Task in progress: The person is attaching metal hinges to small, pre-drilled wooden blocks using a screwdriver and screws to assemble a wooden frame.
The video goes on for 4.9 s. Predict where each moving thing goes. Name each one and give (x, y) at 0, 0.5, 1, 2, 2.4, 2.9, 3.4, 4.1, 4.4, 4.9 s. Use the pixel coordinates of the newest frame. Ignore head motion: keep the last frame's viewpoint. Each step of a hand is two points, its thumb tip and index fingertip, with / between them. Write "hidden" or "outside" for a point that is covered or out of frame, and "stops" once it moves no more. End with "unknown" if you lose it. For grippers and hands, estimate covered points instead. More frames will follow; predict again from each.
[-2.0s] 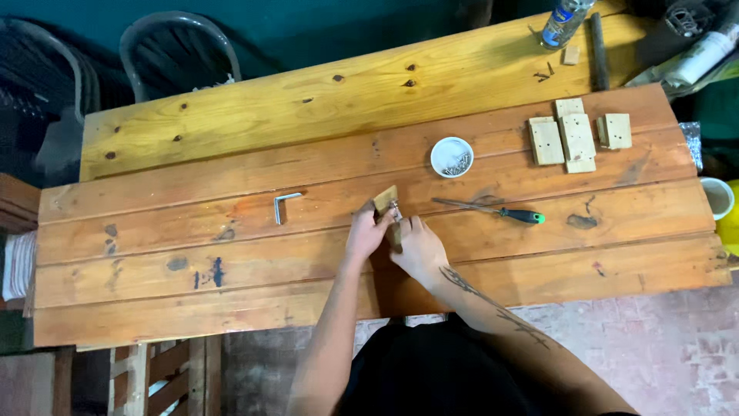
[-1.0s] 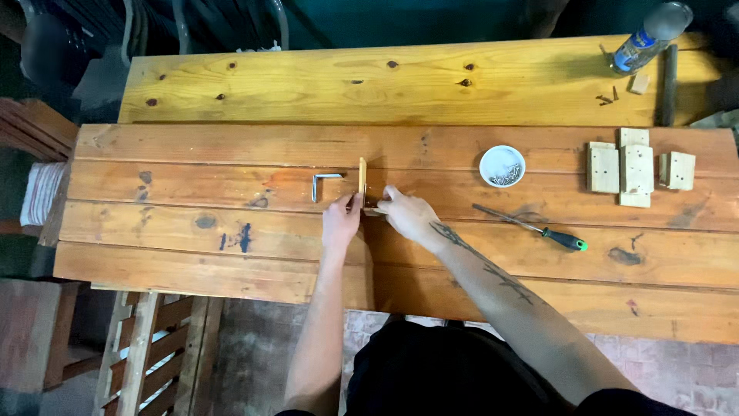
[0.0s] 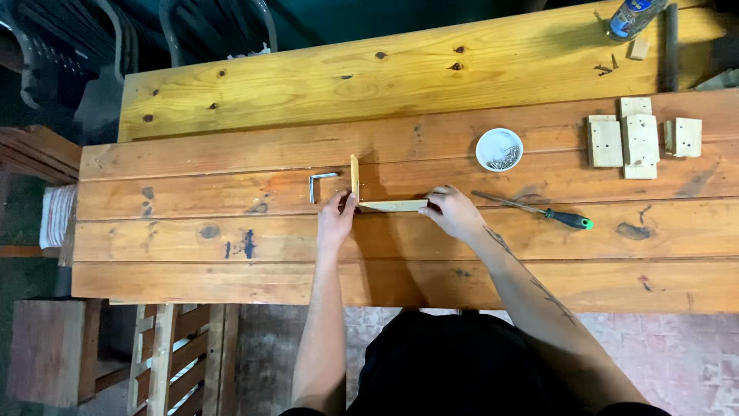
small drilled wooden block: (605, 143) (605, 143) (607, 143) (470, 230) (465, 234) stops
metal angle bracket: (315, 180) (315, 180) (315, 180) (315, 180) (315, 180) (313, 179) (316, 172) (426, 213) (457, 242) (449, 241)
left hand: (355, 198)/(350, 195) (346, 204)/(348, 205) (479, 243)/(475, 240) (437, 241)/(431, 229) (412, 244)/(410, 240) (320, 196)/(310, 191) (317, 195)/(294, 186) (418, 225)/(418, 213) (440, 256)/(445, 242) (443, 250)/(442, 234)
right hand: (422, 212)/(428, 210) (424, 218)/(426, 198) (592, 175)/(612, 164) (480, 250)/(485, 228) (462, 236)/(464, 218) (323, 174)/(328, 179) (332, 170)/(333, 176) (447, 213)/(444, 208) (469, 246)/(469, 237) (464, 248)/(468, 242)

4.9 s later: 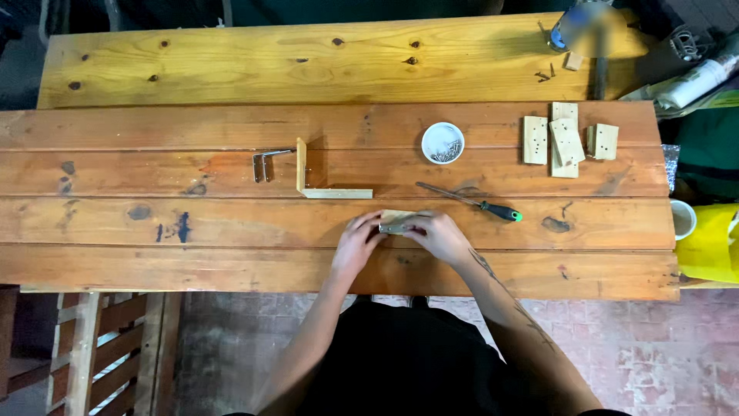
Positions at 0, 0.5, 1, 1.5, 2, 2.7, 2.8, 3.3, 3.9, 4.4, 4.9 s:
left hand: (386, 237)/(385, 222) (383, 230)/(380, 218) (382, 231)/(380, 220) (383, 230)/(380, 220) (384, 230)/(380, 219) (399, 240)/(394, 229) (398, 240)/(396, 225) stops
right hand: (406, 236)/(410, 231) (409, 233)/(410, 224) (410, 231)/(411, 223) (409, 232)/(410, 224) (407, 233)/(411, 224) (406, 231)/(409, 219) (407, 230)/(409, 219) (431, 175)/(434, 171) (441, 160)/(440, 154) (413, 225)/(410, 222) (405, 223)/(407, 220)

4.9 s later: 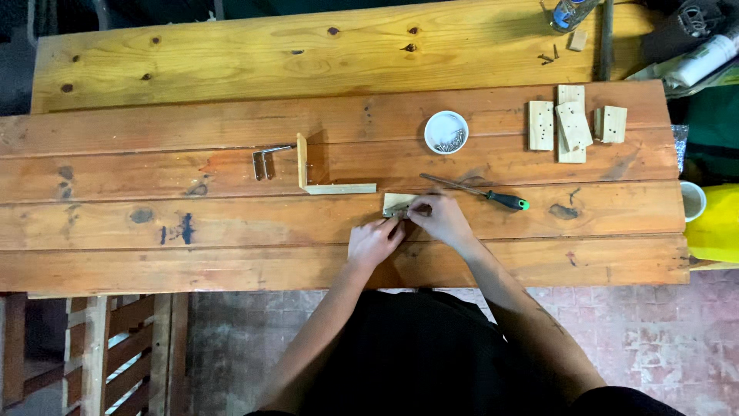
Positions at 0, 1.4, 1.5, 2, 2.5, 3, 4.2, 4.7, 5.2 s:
small drilled wooden block: (400, 203) (413, 210) (414, 210) (415, 212) (414, 211) (414, 210) (413, 217) (410, 219) (412, 210)
black and green screwdriver: (488, 194) (492, 196) (493, 195) (501, 185) (433, 210) (424, 211) (403, 225) (408, 216) (412, 208)
right hand: (411, 216)/(412, 212) (495, 212)/(504, 192) (500, 210)/(502, 196) (484, 188)/(498, 163) (429, 210)/(436, 199) (429, 213)/(429, 193) (417, 215)/(417, 206) (416, 226)/(414, 224) (430, 212)/(424, 191)

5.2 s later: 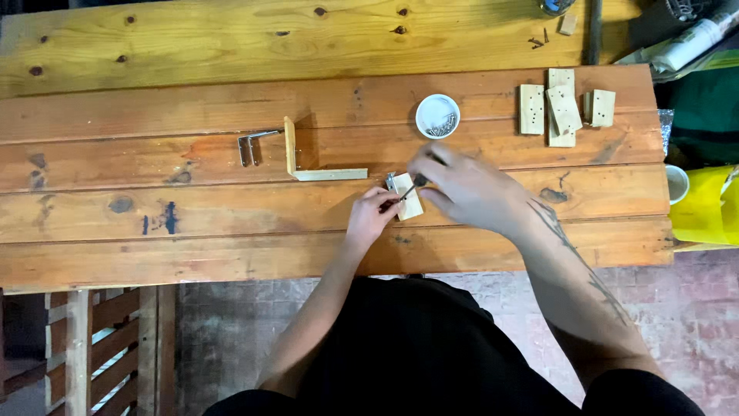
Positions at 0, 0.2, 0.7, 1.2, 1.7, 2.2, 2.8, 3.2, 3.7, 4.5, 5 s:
black and green screwdriver: (416, 185) (419, 182) (438, 173) (437, 168) (430, 177) (425, 176) (445, 182) (468, 189) (507, 180) (493, 175) (493, 175)
left hand: (400, 207)/(399, 200) (401, 207)/(399, 200) (399, 206)/(399, 202) (402, 207)/(400, 204) (404, 205)/(400, 202) (400, 207)/(397, 202) (401, 207)/(397, 202) (402, 209)/(400, 203) (407, 208)/(401, 202) (406, 211)/(386, 182) (410, 217)/(391, 183)
right hand: (427, 196)/(421, 174) (424, 192)/(436, 175) (432, 202)/(437, 190) (418, 177)/(447, 179) (409, 193)/(439, 184) (404, 187)/(424, 165) (421, 199)/(433, 181) (451, 186)/(468, 197) (487, 193)/(496, 182) (448, 123)/(444, 118) (405, 186)/(400, 182)

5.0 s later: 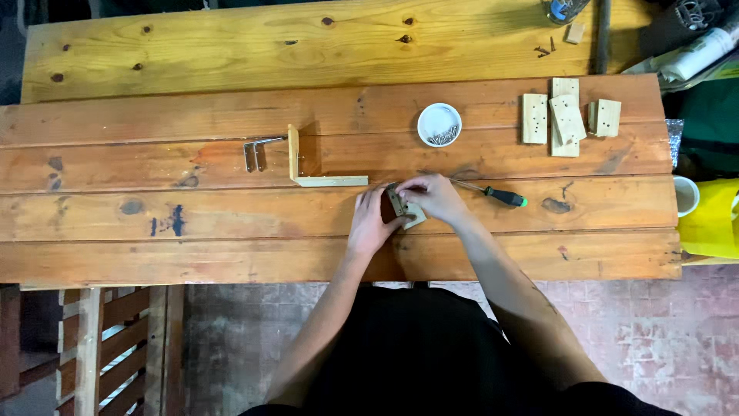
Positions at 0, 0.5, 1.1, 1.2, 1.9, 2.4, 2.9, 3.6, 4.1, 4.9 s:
black and green screwdriver: (486, 191) (486, 191) (486, 191) (486, 191) (486, 191) (500, 183) (431, 188) (401, 186) (397, 181) (393, 177)
left hand: (410, 224)/(391, 190) (407, 224)/(387, 193) (405, 222)/(391, 190) (405, 224)/(390, 190) (395, 206)/(395, 200) stops
right hand: (404, 193)/(401, 189) (403, 194)/(400, 191) (399, 195)/(398, 191) (397, 197)/(397, 192) (409, 196)/(410, 191) (509, 202)/(520, 185) (433, 191)/(443, 176) (415, 191)/(420, 178) (393, 174)/(427, 177) (409, 190)/(419, 176)

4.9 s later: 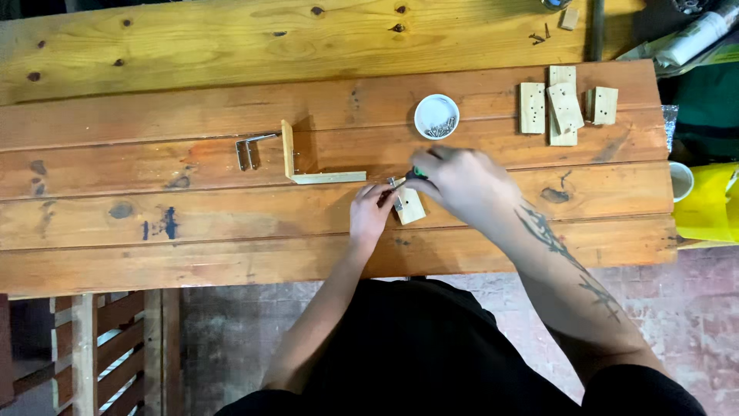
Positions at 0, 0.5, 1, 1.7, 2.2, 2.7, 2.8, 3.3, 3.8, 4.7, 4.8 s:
small drilled wooden block: (409, 202) (409, 205) (408, 204) (410, 204) (408, 205) (403, 218) (407, 214) (411, 208) (415, 207) (434, 224) (434, 223)
metal angle bracket: (395, 193) (396, 195) (396, 197) (397, 198) (396, 197) (398, 204) (398, 206) (398, 198) (405, 197) (444, 207) (445, 205)
black and green screwdriver: (410, 177) (402, 183) (395, 187) (400, 181) (392, 182) (396, 185) (397, 186) (400, 188) (525, 183) (543, 193) (543, 193)
left hand: (397, 199)/(393, 195) (396, 198)/(393, 194) (399, 197)/(390, 195) (399, 197)/(392, 196) (398, 196)/(390, 193) (396, 198)/(389, 197) (396, 199)/(389, 197) (400, 198)/(392, 197) (409, 200)/(406, 196) (436, 214)/(437, 205) (437, 214)/(437, 206)
right hand: (413, 185)/(423, 170) (411, 188)/(414, 184) (426, 184)/(407, 186) (427, 175)/(412, 183) (411, 178)/(411, 182) (422, 172)/(420, 168) (426, 168)/(426, 168) (413, 187)/(422, 192) (525, 196)/(535, 182) (513, 130)/(532, 128) (518, 134)/(534, 131)

